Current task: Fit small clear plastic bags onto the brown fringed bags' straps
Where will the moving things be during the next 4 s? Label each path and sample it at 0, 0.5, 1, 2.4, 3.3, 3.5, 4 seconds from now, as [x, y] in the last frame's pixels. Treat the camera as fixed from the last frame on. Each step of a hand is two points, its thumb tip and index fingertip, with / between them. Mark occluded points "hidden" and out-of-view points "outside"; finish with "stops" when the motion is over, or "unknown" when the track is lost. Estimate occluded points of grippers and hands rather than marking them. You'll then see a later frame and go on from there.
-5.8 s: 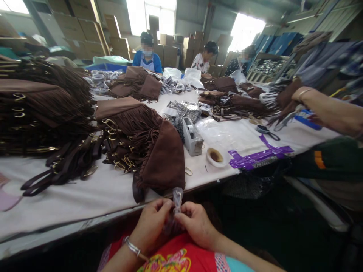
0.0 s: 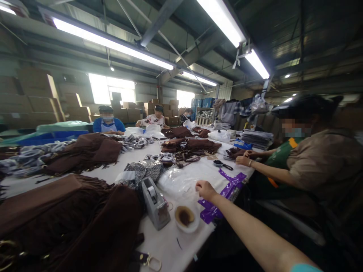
brown fringed bag with strap: [111, 230] [112, 245] [109, 250] [104, 248] [106, 251] stops
right hand: [197, 188]/[196, 190] outside outside [183, 224]/[188, 206] outside outside outside

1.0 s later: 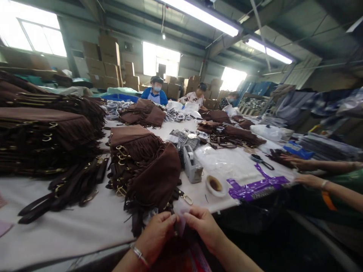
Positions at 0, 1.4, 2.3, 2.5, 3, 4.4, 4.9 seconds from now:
small clear plastic bag: [180, 219] [184, 221] [185, 220] [183, 226] [183, 228] [182, 233] [176, 215]
left hand: [181, 215]/[179, 225] [181, 212]/[178, 220] [176, 205]/[176, 209] [178, 205]/[179, 208] [179, 205]/[180, 210] [177, 212]/[179, 217] [177, 218]/[178, 222]
right hand: [185, 214]/[187, 224] [212, 186]/[218, 177] [188, 225]/[195, 232] [186, 231]/[189, 237] [185, 232]/[187, 236] [180, 219]/[181, 227] [174, 205]/[179, 215]

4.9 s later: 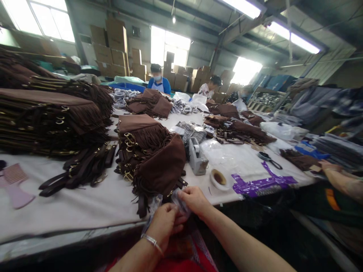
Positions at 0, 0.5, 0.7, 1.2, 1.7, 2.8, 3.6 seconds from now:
brown fringed bag with strap: [163, 168] [162, 168] [163, 168] [157, 173] [158, 174] [159, 180] [160, 180]
small clear plastic bag: [179, 202] [180, 203] [175, 210] [160, 228] stops
left hand: [180, 205]/[181, 209] [174, 201]/[176, 201] [166, 202]/[168, 204] [154, 215]/[154, 221] [155, 214]/[155, 218] [156, 222]/[157, 233] [162, 231]/[160, 231]
right hand: [178, 193]/[183, 202] [173, 193]/[176, 197] [169, 201]/[172, 206] [155, 208]/[158, 223] [162, 209]/[160, 213] [166, 223]/[164, 226] unknown

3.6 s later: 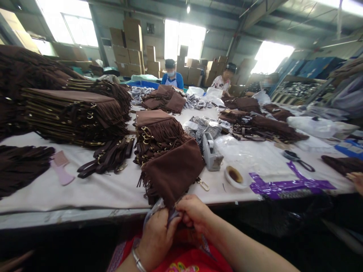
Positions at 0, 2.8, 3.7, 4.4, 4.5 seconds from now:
small clear plastic bag: [173, 215] hidden [166, 189] [166, 193] [165, 196]

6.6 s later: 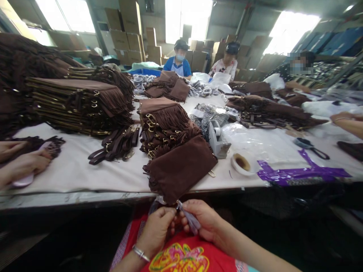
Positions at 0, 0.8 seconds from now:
small clear plastic bag: [189, 219] [181, 206]
left hand: [178, 208]/[176, 216] [180, 209]/[183, 213]

